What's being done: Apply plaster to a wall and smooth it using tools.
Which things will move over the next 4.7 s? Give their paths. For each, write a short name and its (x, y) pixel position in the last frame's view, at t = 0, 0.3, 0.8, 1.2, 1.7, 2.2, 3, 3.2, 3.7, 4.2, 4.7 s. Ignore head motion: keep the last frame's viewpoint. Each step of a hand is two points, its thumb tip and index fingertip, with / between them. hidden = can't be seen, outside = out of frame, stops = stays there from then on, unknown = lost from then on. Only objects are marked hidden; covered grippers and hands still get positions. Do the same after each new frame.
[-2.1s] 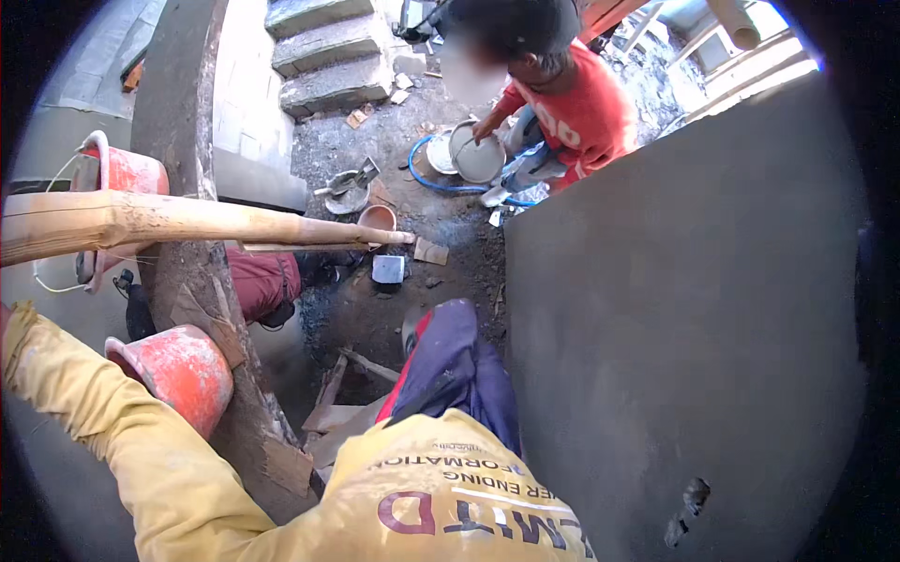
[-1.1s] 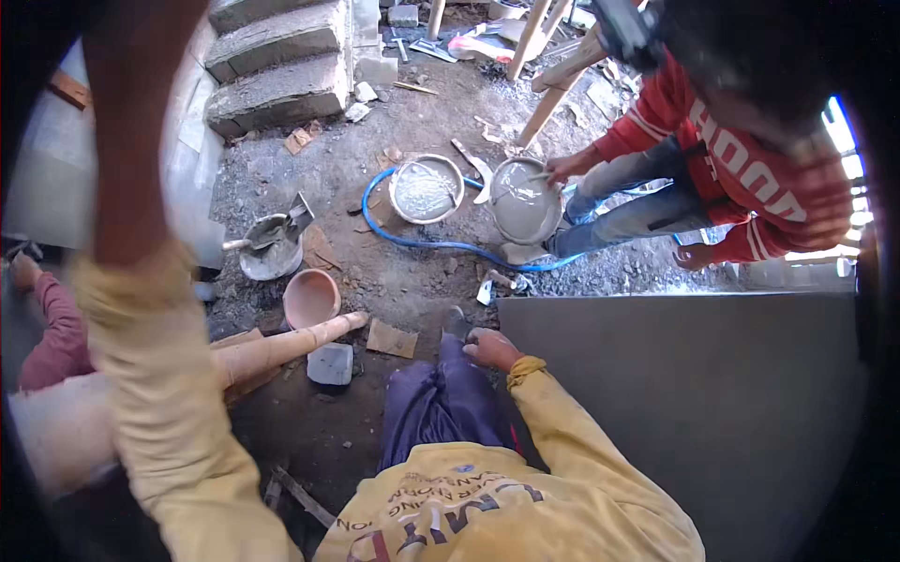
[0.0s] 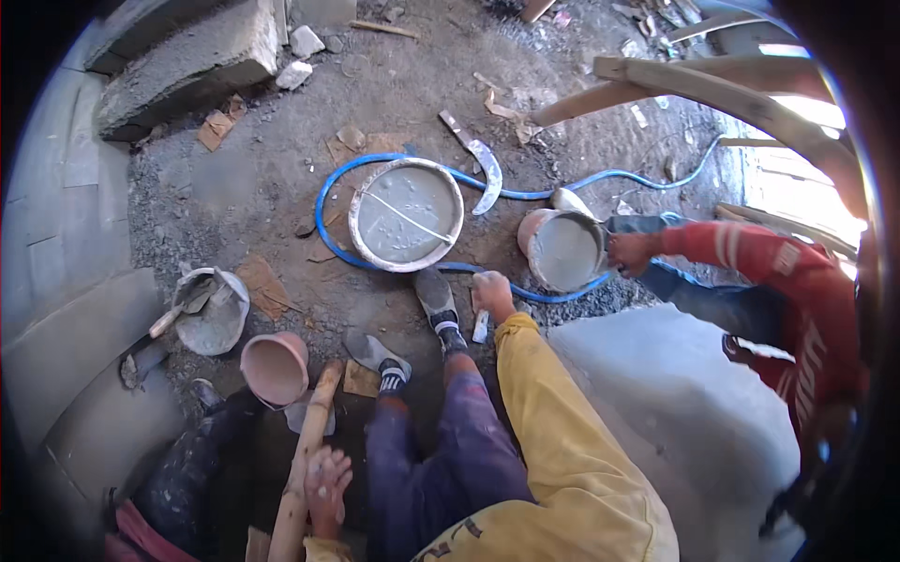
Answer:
curved metal sickle: (480, 153) (480, 153) (521, 161) (419, 77) (239, 243) (173, 336) (47, 353) (46, 382) hidden hidden hidden
left hand: (325, 466)/(328, 454) (355, 475)/(359, 477) (405, 458)/(401, 456) (370, 406)/(322, 398) (391, 404)/(341, 374) (184, 433)/(206, 400) (87, 515)/(79, 486) unknown
right hand: (473, 289)/(479, 287) (468, 231)/(473, 235) (522, 182)/(526, 174) (400, 128)/(401, 127) (98, 458)/(121, 402) (185, 451)/(216, 431) (115, 516)/(125, 511) (85, 494)/(85, 483) unknown

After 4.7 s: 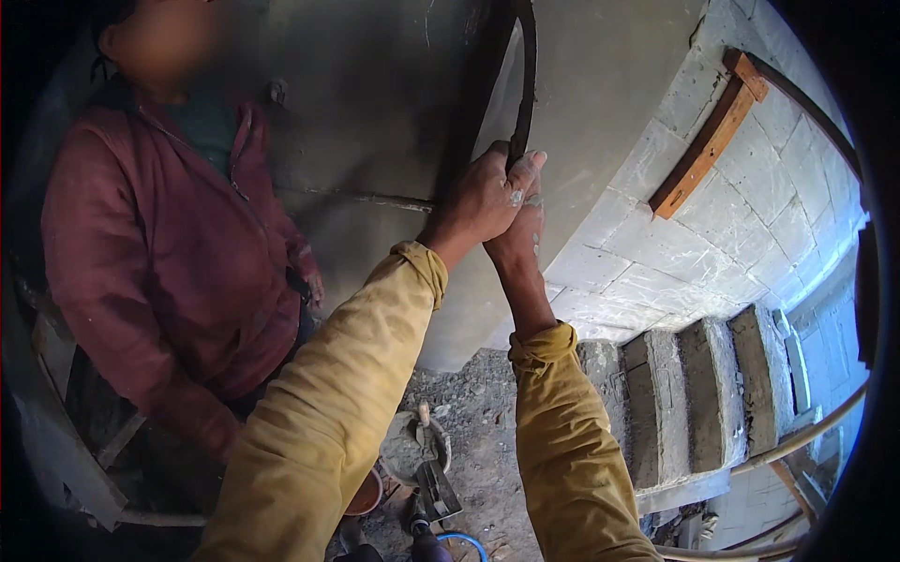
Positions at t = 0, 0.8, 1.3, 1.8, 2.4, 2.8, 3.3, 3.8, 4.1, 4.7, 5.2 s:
curved metal sickle: (526, 105) (504, 157) (491, 187) (484, 214) (498, 168) (508, 150) (512, 127) (508, 139) (501, 149) (521, 116) (520, 111)
left hand: (538, 156)/(517, 170) (515, 208)/(500, 220) (504, 235)/(491, 244) (496, 256)/(483, 260) (516, 216)/(499, 225) (521, 199)/(505, 214) (527, 179)/(510, 190) (524, 193)/(506, 206) (519, 200)/(503, 213) (536, 170)/(517, 183) (538, 158)/(519, 179)
right hand: (478, 184)/(507, 163) (470, 229)/(496, 209) (467, 255)/(487, 237) (463, 275)/(480, 258) (475, 239)/(494, 219) (478, 224)/(500, 204) (483, 205)/(505, 179) (483, 218)/(502, 198) (480, 225)/(499, 209) (492, 195)/(513, 174) (494, 184)/(516, 163)

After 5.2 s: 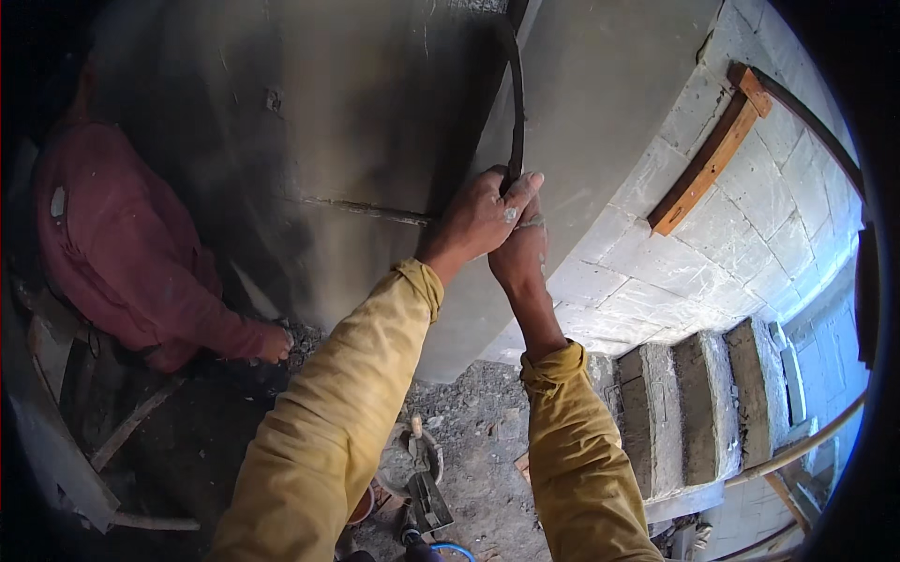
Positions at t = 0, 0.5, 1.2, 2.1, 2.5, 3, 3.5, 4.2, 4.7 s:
curved metal sickle: (519, 126) (514, 128) (537, 78) (504, 165) (525, 119) (505, 162) (484, 209) (467, 245) (473, 224)
left hand: (537, 177)/(516, 198) (529, 184)/(510, 205) (554, 132)/(529, 160) (521, 221)/(502, 236) (542, 175)/(520, 195) (521, 215)/(502, 233) (498, 260)/(485, 269) (478, 293)/(468, 301) (485, 274)/(471, 284)
right hand: (491, 202)/(513, 180) (485, 209)/(505, 192) (505, 161)/(522, 148) (481, 239)/(497, 229) (491, 202)/(507, 185) (480, 234)/(494, 224) (467, 276)/(482, 266) (452, 308)/(466, 295) (454, 288)/(471, 275)

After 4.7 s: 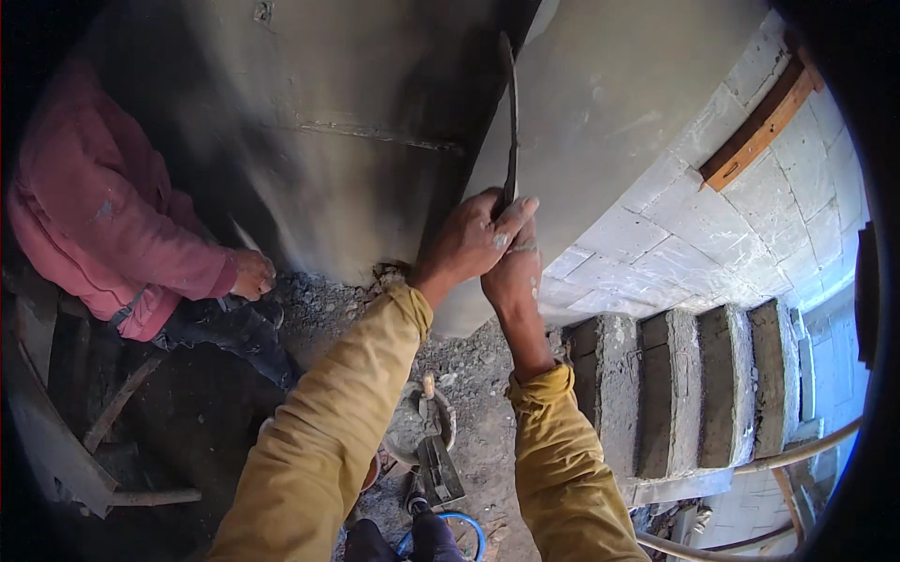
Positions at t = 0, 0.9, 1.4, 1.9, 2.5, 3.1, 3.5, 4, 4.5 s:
curved metal sickle: (513, 143) (510, 163) (502, 173) (512, 147) (502, 173) (483, 213) (490, 195) (470, 245) (489, 228)
left hand: (530, 206)/(509, 219) (524, 218)/(507, 230) (517, 226)/(502, 234) (526, 204)/(509, 217) (511, 227)/(498, 239) (494, 261)/(483, 270) (497, 250)/(483, 260) (479, 290)/(468, 291) (492, 281)/(485, 279)
right hand: (487, 223)/(508, 209) (485, 234)/(506, 223) (483, 238)/(501, 229) (487, 224)/(508, 206) (476, 243)/(494, 231) (463, 273)/(480, 260) (465, 260)/(484, 250) (455, 295)/(471, 283) (467, 288)/(484, 271)

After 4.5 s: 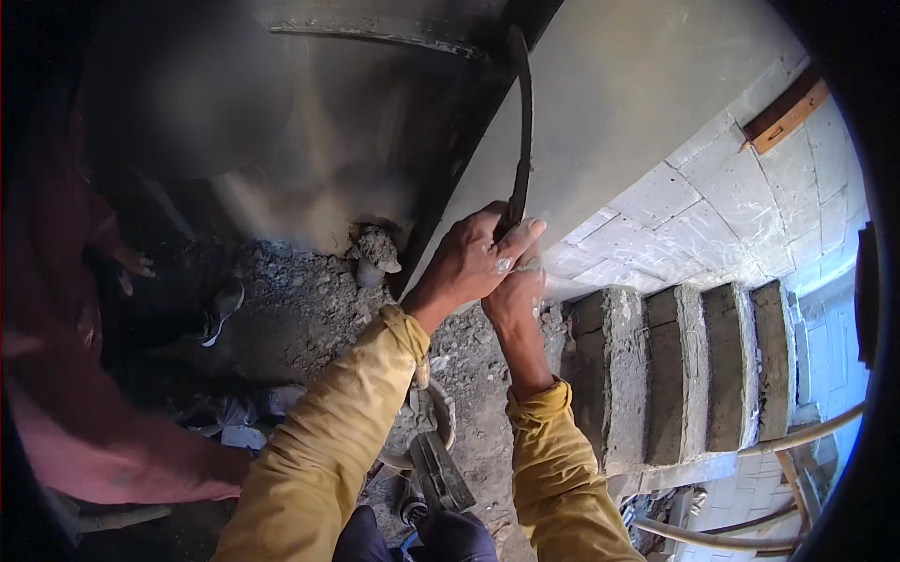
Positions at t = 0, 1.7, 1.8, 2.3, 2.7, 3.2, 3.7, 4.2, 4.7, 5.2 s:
curved metal sickle: (525, 157) (485, 196) (496, 189) (464, 204) (484, 190) (425, 265) (479, 321) (609, 125) (576, 127) (644, 35)
left hand: (535, 226)/(517, 227) (508, 262)/(490, 249) (518, 260)/(500, 244) (476, 263)/(460, 259) (496, 273)/(486, 249) (464, 302)/(470, 316) (465, 343)/(480, 328) (567, 106)/(602, 116) (543, 115)/(573, 121) (587, 43)/(631, 45)
right hand: (490, 240)/(510, 218) (454, 275)/(478, 244) (457, 270)/(480, 238) (438, 278)/(455, 251) (458, 269)/(481, 236) (484, 386)/(506, 356) (605, 418)/(551, 397) (783, 191)/(671, 192) (712, 128)/(627, 160) unknown

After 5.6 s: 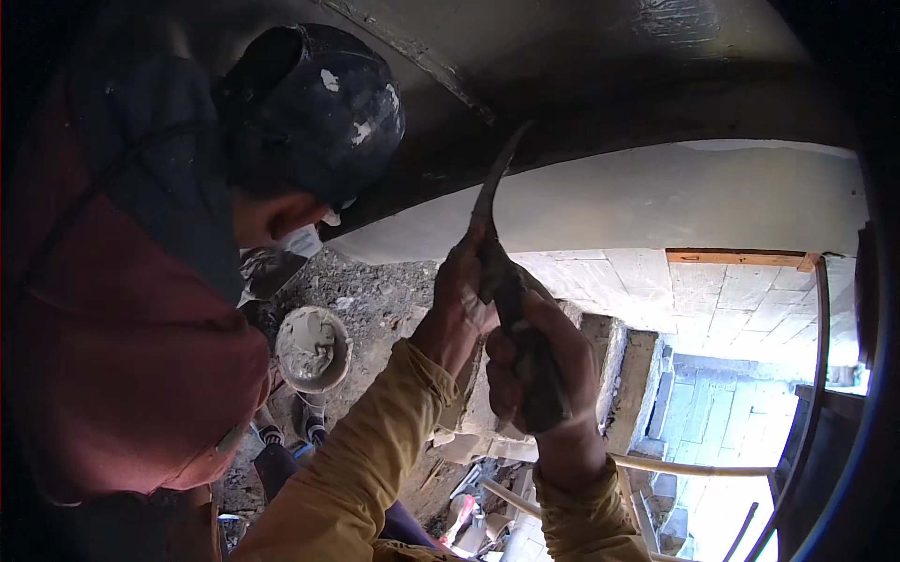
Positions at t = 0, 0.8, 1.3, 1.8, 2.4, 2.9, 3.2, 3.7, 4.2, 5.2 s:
curved metal sickle: (489, 250) (452, 253) (453, 256) (438, 251) (445, 252) (417, 230) (422, 253) (421, 238) (427, 236) (430, 245)
left hand: (478, 219)/(494, 235) (443, 226)/(450, 249) (443, 225)/(456, 246) (432, 224)/(439, 243) (432, 220)/(441, 246) (399, 233)/(419, 245) (422, 263)/(419, 239) (413, 230)/(409, 234) (425, 228)/(419, 228) (434, 232)/(420, 221)
right hand: (547, 305)/(519, 304) (501, 289)/(473, 284) (498, 282)/(467, 271) (474, 285)/(451, 269) (436, 286)/(437, 254) (403, 278)/(416, 242) (400, 320)/(400, 292) (397, 270)/(410, 252) (388, 281)/(407, 255) (404, 292)/(414, 267)

